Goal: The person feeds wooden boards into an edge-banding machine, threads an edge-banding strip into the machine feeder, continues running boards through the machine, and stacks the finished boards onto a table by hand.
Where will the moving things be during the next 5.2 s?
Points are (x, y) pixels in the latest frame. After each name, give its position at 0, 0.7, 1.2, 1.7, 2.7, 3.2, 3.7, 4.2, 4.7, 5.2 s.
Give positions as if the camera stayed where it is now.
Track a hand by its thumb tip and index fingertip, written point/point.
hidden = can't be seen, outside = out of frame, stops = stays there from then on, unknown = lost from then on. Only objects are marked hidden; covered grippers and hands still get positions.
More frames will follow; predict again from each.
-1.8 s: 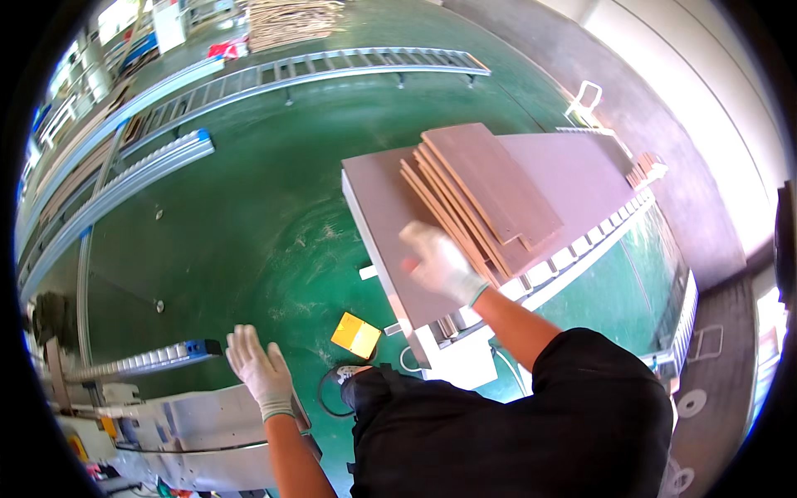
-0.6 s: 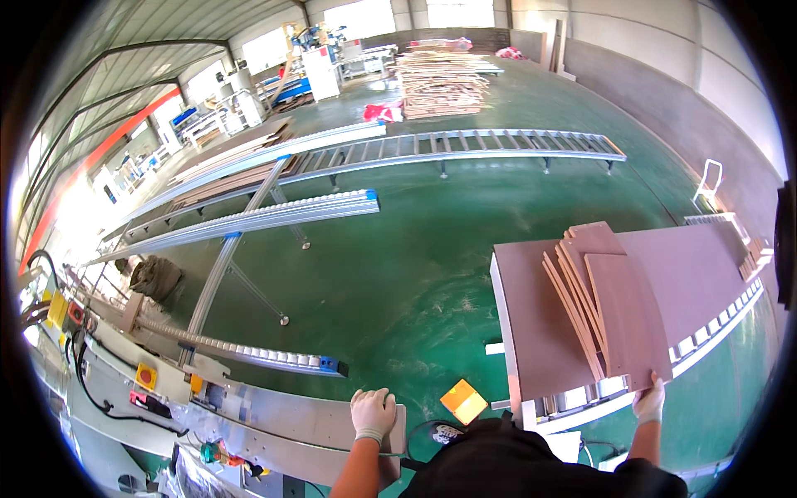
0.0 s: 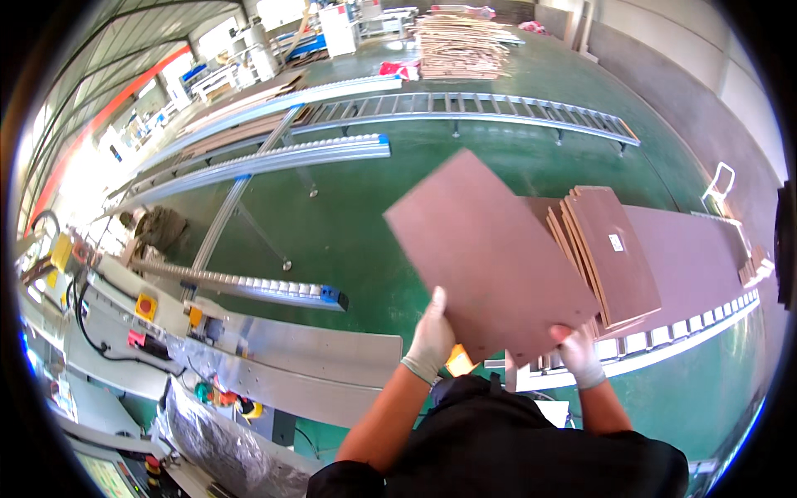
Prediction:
brown notched wooden board: (488, 255) (337, 296) (311, 283) (296, 287) (238, 291) (220, 292) (198, 296) (186, 284) (170, 275) hidden
left hand: (437, 289)/(461, 291) (300, 316)/(289, 321) (367, 343)/(325, 333) (355, 361)/(317, 345) (292, 351)/(267, 349) (293, 346)/(265, 350) (291, 343)/(264, 349) (288, 343)/(265, 349) (290, 344)/(271, 349) (287, 360)/(285, 361)
right hand: (550, 331)/(551, 311) (377, 314)/(370, 315) (351, 314)/(350, 317) (368, 326)/(381, 325) (303, 320)/(280, 308) (280, 312)/(257, 294) (242, 303)/(223, 286) (225, 286)/(215, 265) (316, 308)/(293, 284) (443, 301)/(436, 279)

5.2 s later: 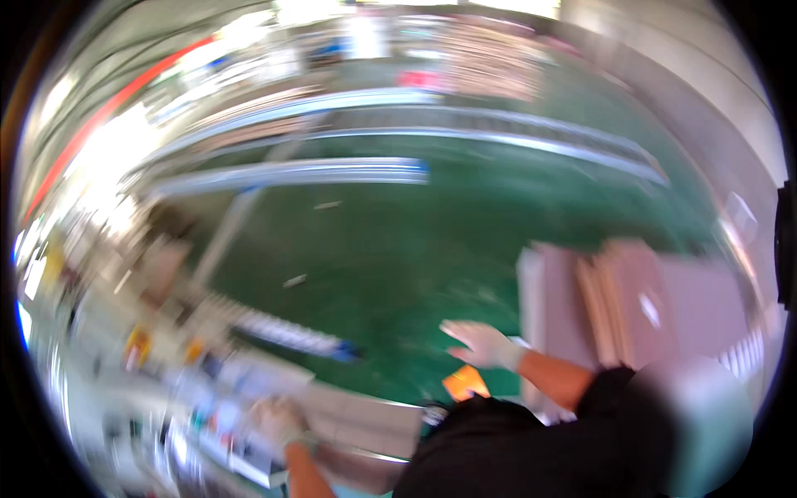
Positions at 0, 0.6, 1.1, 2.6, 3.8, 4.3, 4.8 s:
brown notched wooden board with white label: (644, 305) (627, 309) (626, 308) (523, 311) (331, 359) (301, 347) (265, 345)
left hand: (277, 401)/(275, 399) (260, 391)/(248, 390) (253, 386)/(241, 384) (465, 358)/(488, 346) (293, 408)/(295, 403) (310, 421)/(282, 414) (279, 416)/(257, 407)
right hand: (451, 353)/(445, 326) (640, 360)/(654, 372) (641, 360)/(637, 366) (519, 360)/(499, 360) (392, 331)/(387, 323) (360, 332)/(355, 327) (324, 357)/(305, 340)

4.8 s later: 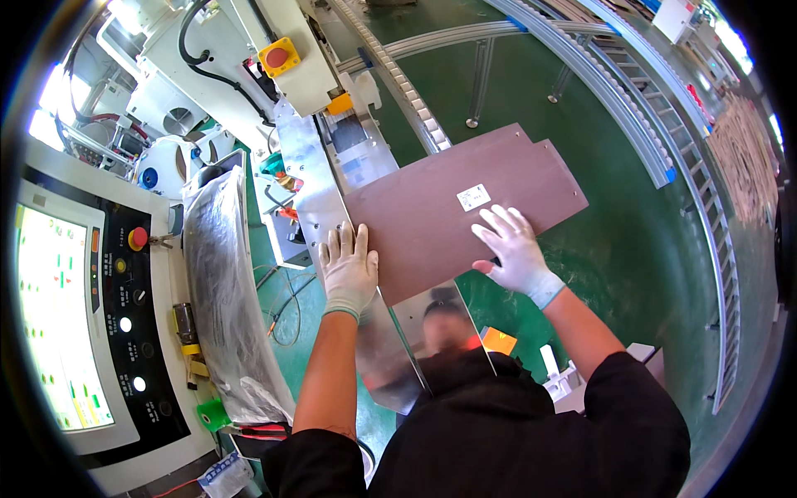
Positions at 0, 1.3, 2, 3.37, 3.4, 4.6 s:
brown notched wooden board with white label: (462, 210) (377, 91) (380, 38) hidden hidden hidden
brown notched wooden board with white label: (636, 489) (636, 489) (636, 489) (636, 489) outside outside
left hand: (372, 254)/(359, 227) (383, 207)/(352, 186) (382, 202)/(364, 190) (411, 227)/(391, 206) (409, 228)/(389, 206) (530, 343)/(532, 336)
right hand: (477, 260)/(480, 228) (398, 131)/(399, 102) (449, 196)/(454, 155) outside outside (585, 485)/(574, 482)

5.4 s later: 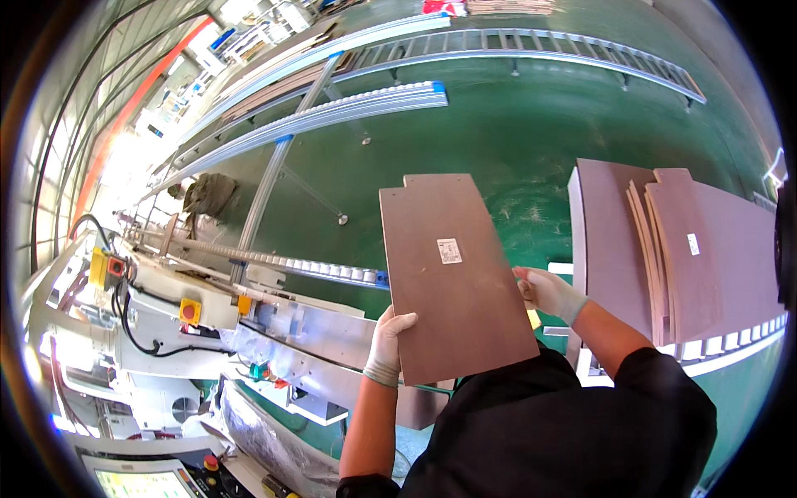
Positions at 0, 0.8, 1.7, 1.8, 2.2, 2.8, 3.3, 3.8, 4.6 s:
brown notched wooden board with white label: (453, 274) (378, 282) (305, 290) (296, 291) (253, 299) (235, 294) (203, 284) stops
left hand: (412, 317)/(419, 296) (392, 327)/(361, 321) (341, 347)/(314, 343) (337, 345)/(310, 343) (338, 342)/(309, 343) (334, 336)/(307, 338) (329, 336)/(315, 339) (327, 339)/(315, 342) (327, 330)/(310, 335)
right hand: (520, 269)/(500, 276) (429, 275)/(427, 275) (392, 308)/(365, 289) (385, 308)/(359, 289) (350, 299)/(327, 284) (296, 284)/(278, 273) (293, 269)/(276, 251) (370, 290)/(345, 267) (574, 217)/(572, 199)

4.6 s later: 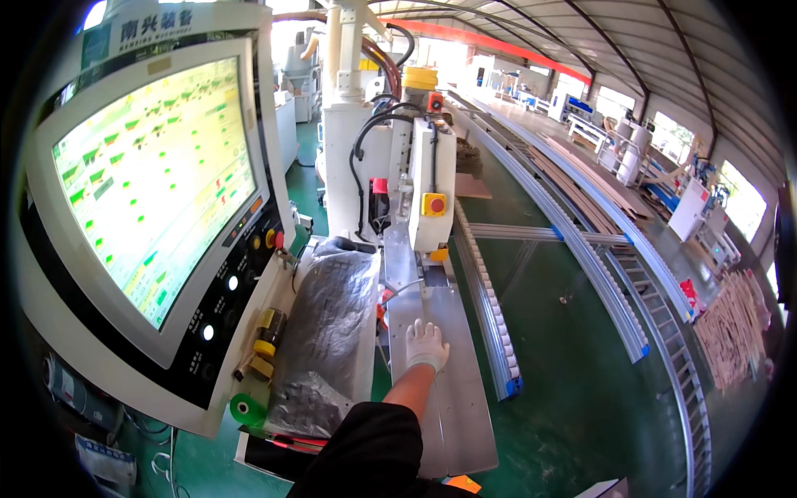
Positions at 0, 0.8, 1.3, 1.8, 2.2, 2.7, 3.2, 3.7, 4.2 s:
brown notched wooden board with white label: hidden hidden hidden hidden outside outside outside (593, 426) (536, 392)
left hand: (446, 343)/(434, 327) (428, 339)/(424, 324) (437, 329)/(419, 316) (437, 329)/(421, 315) (431, 331)/(417, 311) (437, 328)/(426, 314) (517, 474)/(527, 465) (556, 450)/(559, 445) (495, 401)/(501, 394)

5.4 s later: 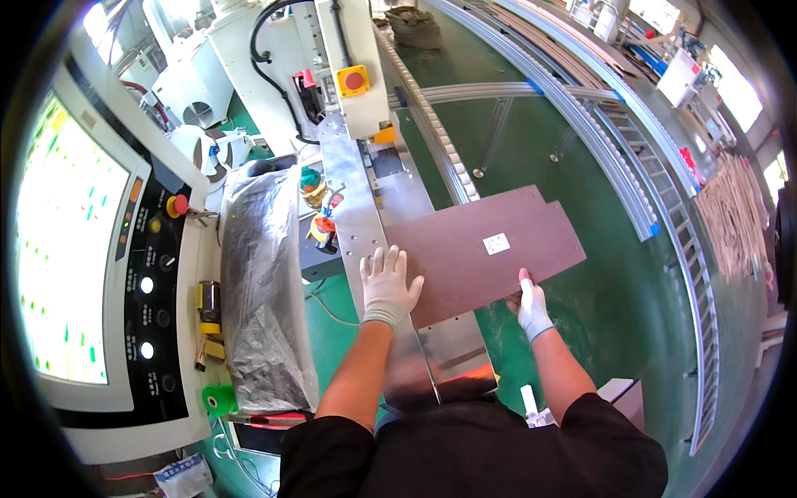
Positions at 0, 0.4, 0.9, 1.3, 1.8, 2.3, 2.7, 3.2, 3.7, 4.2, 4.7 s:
brown notched wooden board with white label: (479, 253) (492, 223) (472, 175) (414, 132) (395, 110) (406, 84) (406, 84) (406, 84) hidden hidden hidden
left hand: (418, 281)/(399, 251) (407, 275)/(392, 250) (409, 261)/(389, 235) unknown
right hand: (528, 266)/(519, 273) (508, 293)/(519, 289) (469, 276)/(470, 237) (454, 229)/(455, 193) (428, 172)/(429, 145) (450, 189)/(457, 159) (481, 266)/(494, 229) (474, 326)/(492, 298) (476, 337)/(492, 320) stops

